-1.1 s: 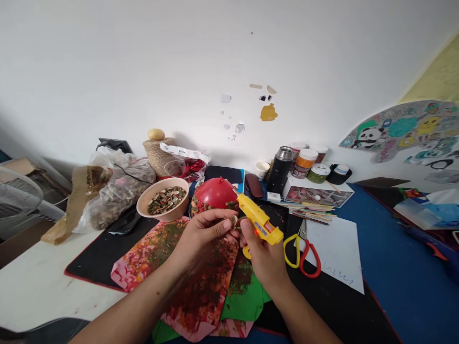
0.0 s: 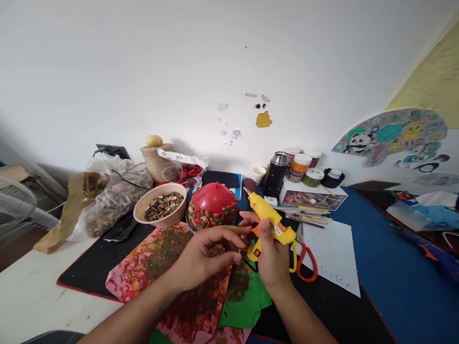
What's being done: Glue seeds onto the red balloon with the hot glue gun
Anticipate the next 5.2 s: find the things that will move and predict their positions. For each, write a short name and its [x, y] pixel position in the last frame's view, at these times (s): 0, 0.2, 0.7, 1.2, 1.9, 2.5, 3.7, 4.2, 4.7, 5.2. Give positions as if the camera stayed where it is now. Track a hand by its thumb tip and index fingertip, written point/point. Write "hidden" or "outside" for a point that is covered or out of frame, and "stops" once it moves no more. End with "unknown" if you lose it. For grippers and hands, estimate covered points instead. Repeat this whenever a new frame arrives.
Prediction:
yellow hot glue gun: [268, 214] [270, 213] [259, 221] [245, 229] [241, 233] stops
small seed shell: [240, 252] [238, 260] [207, 206] [207, 206] [211, 210] [211, 211] [209, 209] [206, 208] stops
left hand: [244, 256]/[244, 249] [245, 267]/[246, 260] [207, 208]/[204, 204] [209, 209]/[204, 205] [212, 213]/[207, 208] [213, 214]/[208, 209] [209, 211]/[204, 207] [208, 210]/[202, 206] stops
right hand: [264, 216]/[241, 215] [267, 215]/[244, 214] [249, 225]/[232, 226] [233, 235]/[223, 241] [228, 237]/[223, 250] [227, 237]/[225, 252] stops

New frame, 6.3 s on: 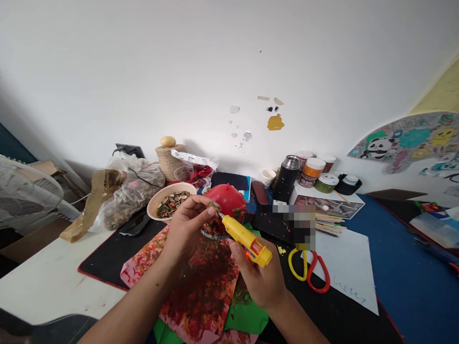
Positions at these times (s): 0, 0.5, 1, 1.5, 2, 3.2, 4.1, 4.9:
yellow hot glue gun: [245, 239] [244, 239] [247, 236] [274, 222] [272, 224] [263, 227] [263, 229] [258, 231]
left hand: [218, 209]/[211, 205] [217, 209]/[210, 206] [161, 185]/[148, 185] [193, 200]/[187, 196] [222, 214]/[230, 213] stops
right hand: [232, 242]/[229, 255] [232, 240]/[232, 256] [234, 240]/[232, 255] [262, 222]/[250, 235] [261, 224]/[247, 236] [251, 228]/[240, 237] [248, 230]/[241, 240] [244, 232]/[239, 246]

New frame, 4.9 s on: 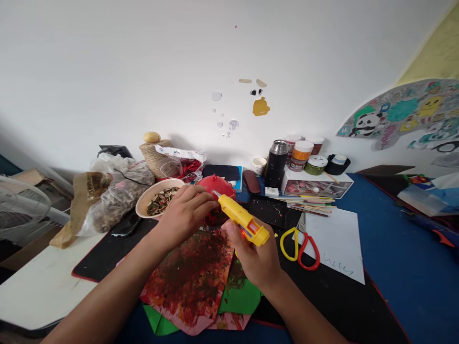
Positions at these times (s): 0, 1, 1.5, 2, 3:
left hand: [211, 206]/[218, 205] [205, 205]/[213, 199] [181, 198]/[190, 203] [37, 192]/[76, 243] [213, 225]/[216, 217]

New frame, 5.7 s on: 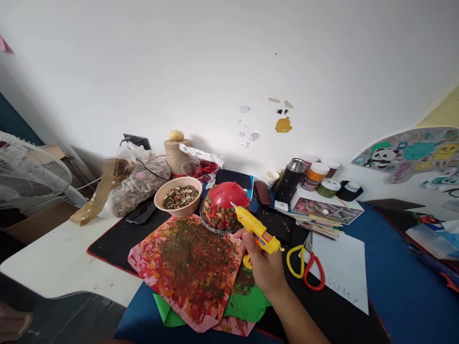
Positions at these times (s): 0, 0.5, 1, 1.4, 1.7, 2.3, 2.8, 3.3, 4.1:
yellow hot glue gun: [256, 229] [235, 236] [232, 242] [285, 216] [266, 223] [263, 226] [258, 228] [253, 230] [255, 231]
right hand: [246, 232]/[235, 240] [223, 243]/[224, 258] [222, 252]/[230, 265] [273, 220]/[257, 229] [254, 225]/[245, 233] [249, 229]/[241, 233] [243, 232]/[238, 238] [239, 234]/[235, 244] [239, 234]/[236, 244]

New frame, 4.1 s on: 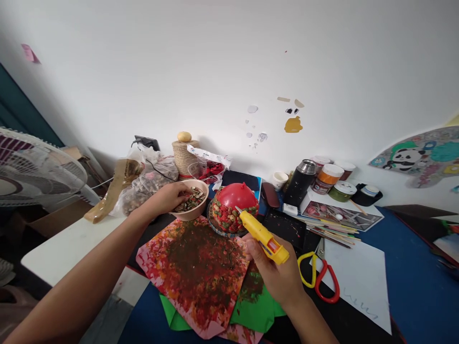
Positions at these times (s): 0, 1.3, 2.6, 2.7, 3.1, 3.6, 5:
left hand: [188, 197]/[193, 196] [235, 209]/[231, 203] [236, 211]/[231, 208] stops
right hand: [247, 238]/[243, 248] [253, 234]/[243, 244] [248, 236]/[246, 257] [247, 236]/[246, 257] [248, 236]/[248, 257] [248, 236]/[248, 259] [249, 234]/[255, 259]

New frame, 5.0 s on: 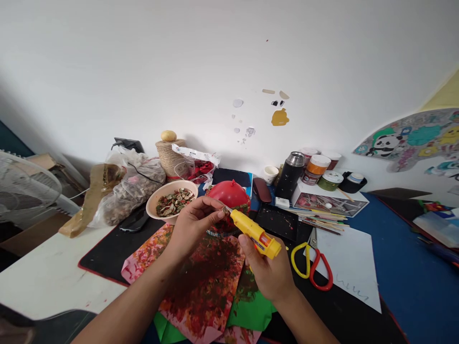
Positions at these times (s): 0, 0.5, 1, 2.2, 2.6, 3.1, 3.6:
yellow hot glue gun: [254, 233] [253, 233] [248, 234] [271, 224] [266, 226] [264, 226] [260, 228]
left hand: [227, 212]/[220, 209] [224, 211]/[218, 208] [220, 207]/[214, 204] [223, 204]/[228, 208] [224, 206]/[231, 208] [223, 205]/[231, 204] [221, 206]/[229, 205]
right hand: [240, 233]/[248, 259] [239, 233]/[247, 258] [236, 235]/[243, 258] [257, 225]/[246, 236] [253, 228]/[244, 243] [249, 230]/[242, 244] [245, 231]/[241, 246]

